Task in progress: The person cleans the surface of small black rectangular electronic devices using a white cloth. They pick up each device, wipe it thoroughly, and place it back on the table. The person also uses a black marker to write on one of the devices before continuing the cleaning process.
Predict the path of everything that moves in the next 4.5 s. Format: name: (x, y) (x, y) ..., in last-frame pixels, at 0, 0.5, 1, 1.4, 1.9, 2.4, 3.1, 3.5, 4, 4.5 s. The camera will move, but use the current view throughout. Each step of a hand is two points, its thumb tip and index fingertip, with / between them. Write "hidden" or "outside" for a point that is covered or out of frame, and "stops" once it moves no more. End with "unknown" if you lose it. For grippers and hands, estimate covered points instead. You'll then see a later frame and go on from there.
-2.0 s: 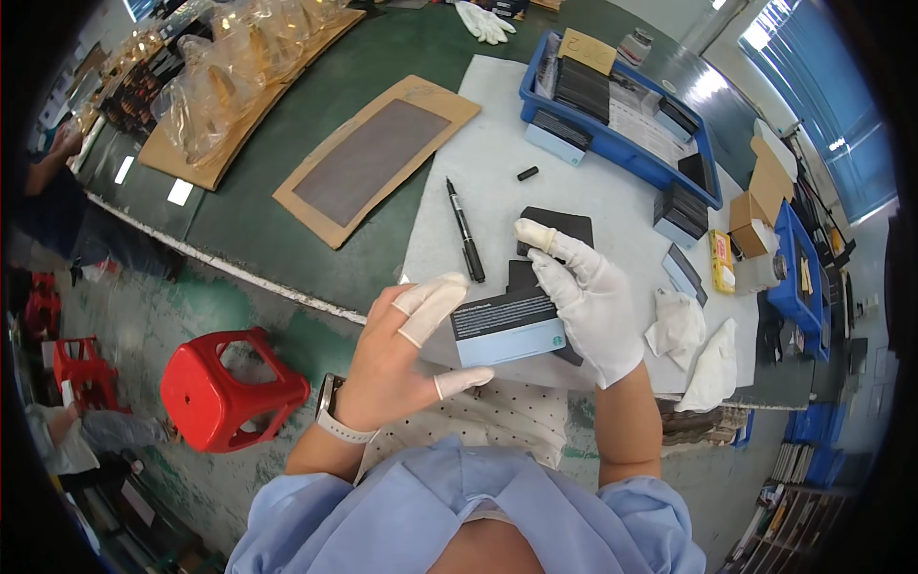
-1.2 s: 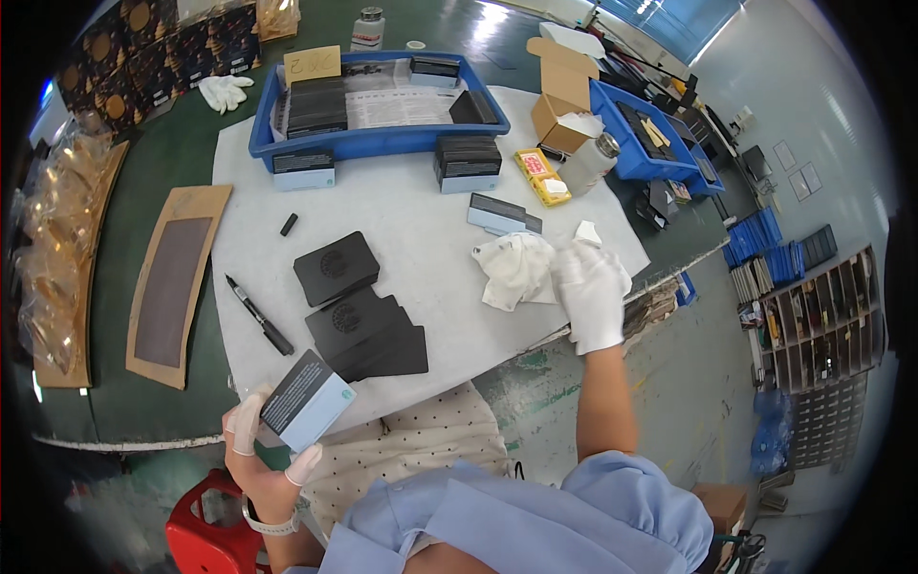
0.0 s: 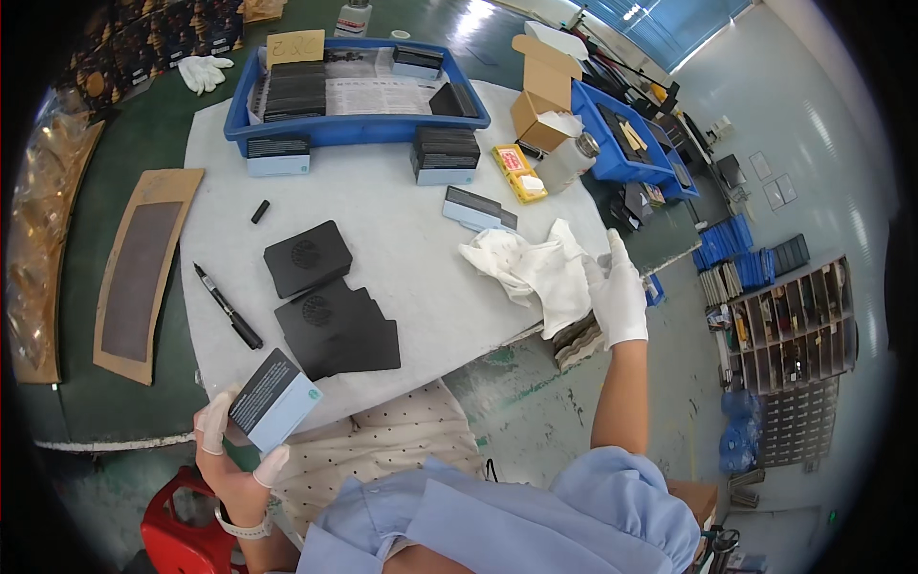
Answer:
black and light blue printed card: (274, 400) (273, 405) (272, 403) (271, 404) (247, 387) (250, 381) (257, 383) (264, 378) (250, 379) (254, 401)
stained white wiping cloth: (519, 263) (522, 263) (566, 264) (575, 317) (594, 231) (588, 231) (570, 251) (573, 267) (581, 247) (387, 461)
left hand: (286, 453)/(223, 396) (285, 457)/(222, 399) (286, 456)/(222, 399) (286, 455)/(220, 398) (262, 435)/(196, 386) (265, 430)/(196, 377) (275, 434)/(207, 383) (282, 426)/(215, 378) (276, 425)/(206, 388) (288, 440)/(218, 419)
right hand: (578, 266)/(595, 247) (562, 277)/(563, 260) (640, 217)/(596, 215) (626, 266)/(615, 260) (597, 154)/(590, 151) (596, 153)/(586, 146) (551, 195)/(544, 188) (544, 195)/(538, 192) (569, 180)/(562, 171) (384, 429)/(346, 417)

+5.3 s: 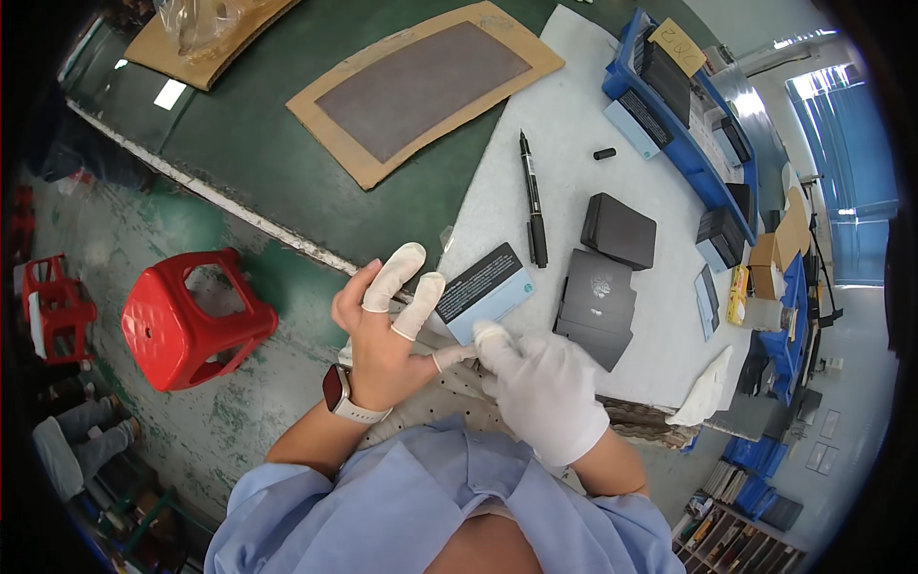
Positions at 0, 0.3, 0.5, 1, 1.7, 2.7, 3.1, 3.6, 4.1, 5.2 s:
stained white wiping cloth: (491, 340) (507, 329) (488, 344) (488, 334) (493, 322) (522, 310) (534, 307) (503, 330) (509, 323) (515, 318)
right hand: (503, 364)/(487, 322) (508, 365)/(497, 319) (499, 371)/(492, 326) (505, 360)/(497, 323) (506, 350)/(493, 313) (526, 345)/(524, 300) (538, 345)/(533, 297) (516, 360)/(507, 315) (502, 359)/(496, 323) (503, 358)/(506, 322)

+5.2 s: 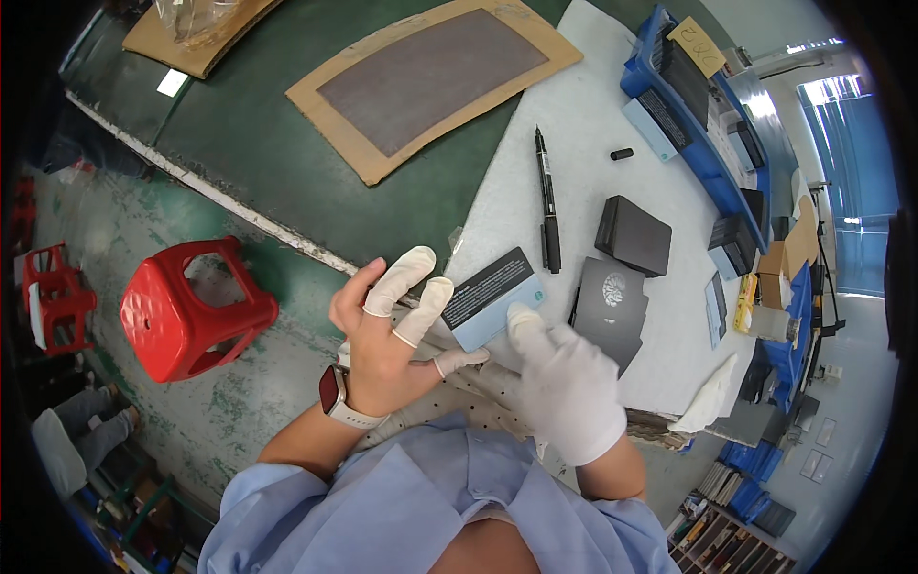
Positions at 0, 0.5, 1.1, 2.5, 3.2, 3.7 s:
black and light blue printed card: (492, 297) (490, 299) (490, 297) (486, 297) (528, 320) (612, 390)
stained white wiping cloth: (524, 323) (516, 334) (494, 358) (503, 334) (695, 351) (715, 369)
left hand: (470, 351)/(444, 288) (469, 352)/(443, 287) (468, 353)/(444, 286) (461, 344)/(440, 284) (490, 379)/(478, 295) (554, 424)/(595, 367)
right hand: (510, 363)/(513, 326) (511, 378)/(500, 328) (503, 383)/(494, 365) (483, 384)/(485, 359) (703, 355)/(710, 334) (616, 413)/(648, 307)

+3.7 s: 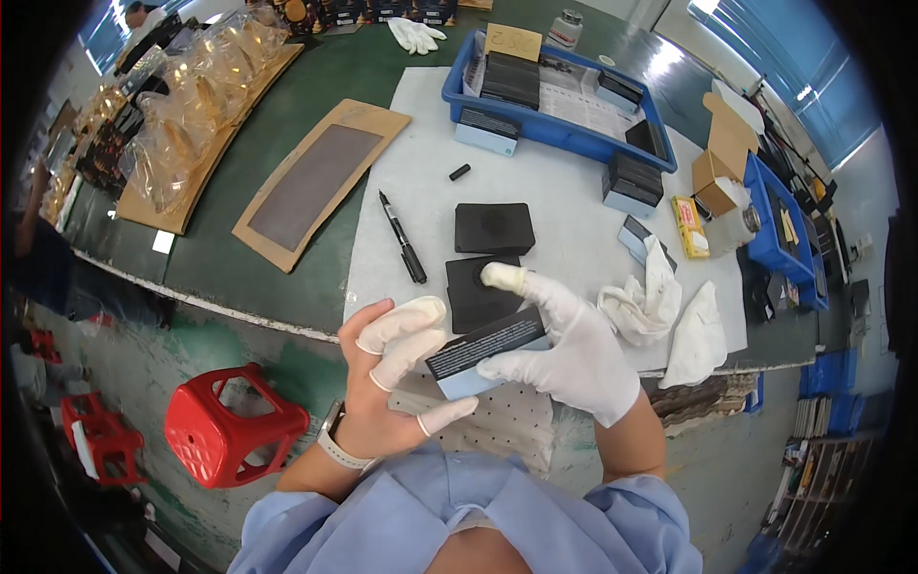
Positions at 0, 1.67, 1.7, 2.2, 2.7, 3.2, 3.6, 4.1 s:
black and light blue printed card: (486, 353) (484, 354) (481, 354) (478, 355) (487, 323) (479, 356) (494, 373) (489, 378)
left hand: (463, 404)/(441, 333) (493, 401)/(457, 310) (493, 401)/(456, 310) (497, 407)/(464, 317) (493, 391)/(429, 293) (479, 394)/(459, 324) (483, 415)/(478, 349) (477, 420)/(474, 353)
right hand: (489, 370)/(492, 273) (521, 263)/(530, 236) (509, 279)/(520, 241) (465, 352)/(480, 268) (465, 357)/(485, 285) (487, 308)/(514, 262) (505, 292)/(503, 265) (511, 304)/(506, 271)

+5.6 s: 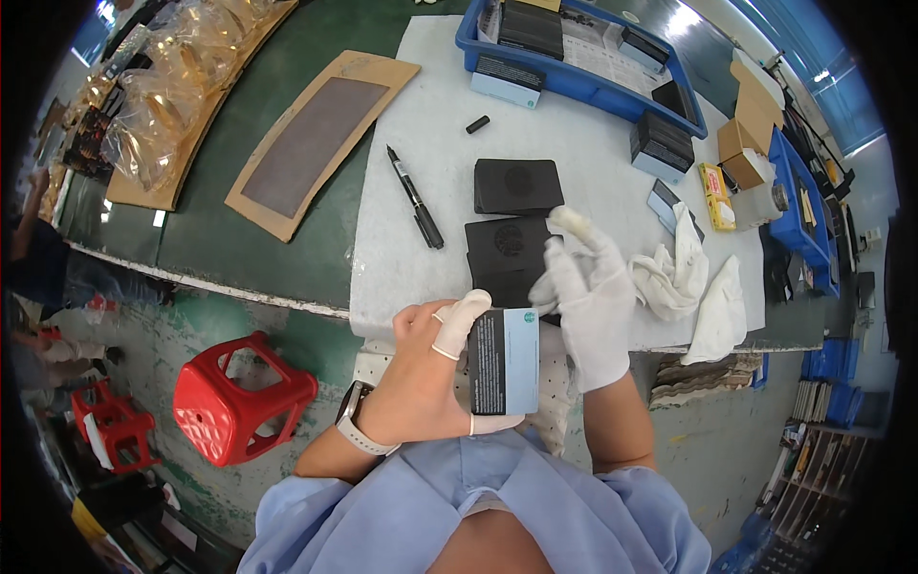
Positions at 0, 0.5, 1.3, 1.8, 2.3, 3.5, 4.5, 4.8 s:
black and light blue printed card: (503, 362) (505, 292) (518, 340) (564, 108) (508, 84) (515, 81) stops
left hand: (506, 415)/(488, 292) (503, 371)/(454, 264) (489, 385)/(487, 311) (477, 325)/(431, 226) (453, 308)/(436, 239) (449, 292)/(454, 251) (485, 234)/(487, 154) (483, 235)/(488, 155)
right hand: (524, 272)/(541, 225) (560, 268)/(562, 220) (587, 235)/(583, 209) (587, 131)/(595, 99) (534, 103)/(544, 67) (578, 69)/(597, 57) (530, 246)/(553, 139) (528, 247)/(548, 146)

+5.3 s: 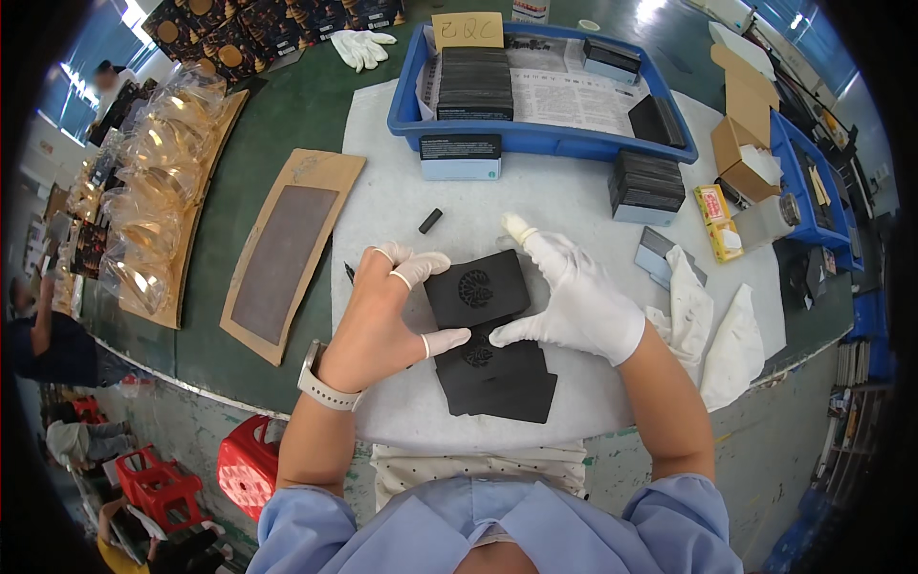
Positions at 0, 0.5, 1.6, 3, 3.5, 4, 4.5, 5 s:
black card with round emblem: (476, 288) (508, 306) (495, 297) (496, 294) (498, 292) (499, 292) (506, 316) (498, 336)
left hand: (456, 338)/(444, 265) (479, 355)/(471, 282) (475, 352)/(454, 280) (484, 349)/(441, 237) (480, 348)/(441, 239) (481, 350)/(441, 241) (482, 373)/(455, 252) (410, 276)/(410, 241)
right hand: (505, 338)/(517, 215) (572, 223)/(587, 190) (574, 243)/(564, 207) (522, 282)/(525, 231) (569, 242)/(549, 212) (568, 242)/(548, 212) (542, 267)/(533, 229) (527, 297)/(512, 255)

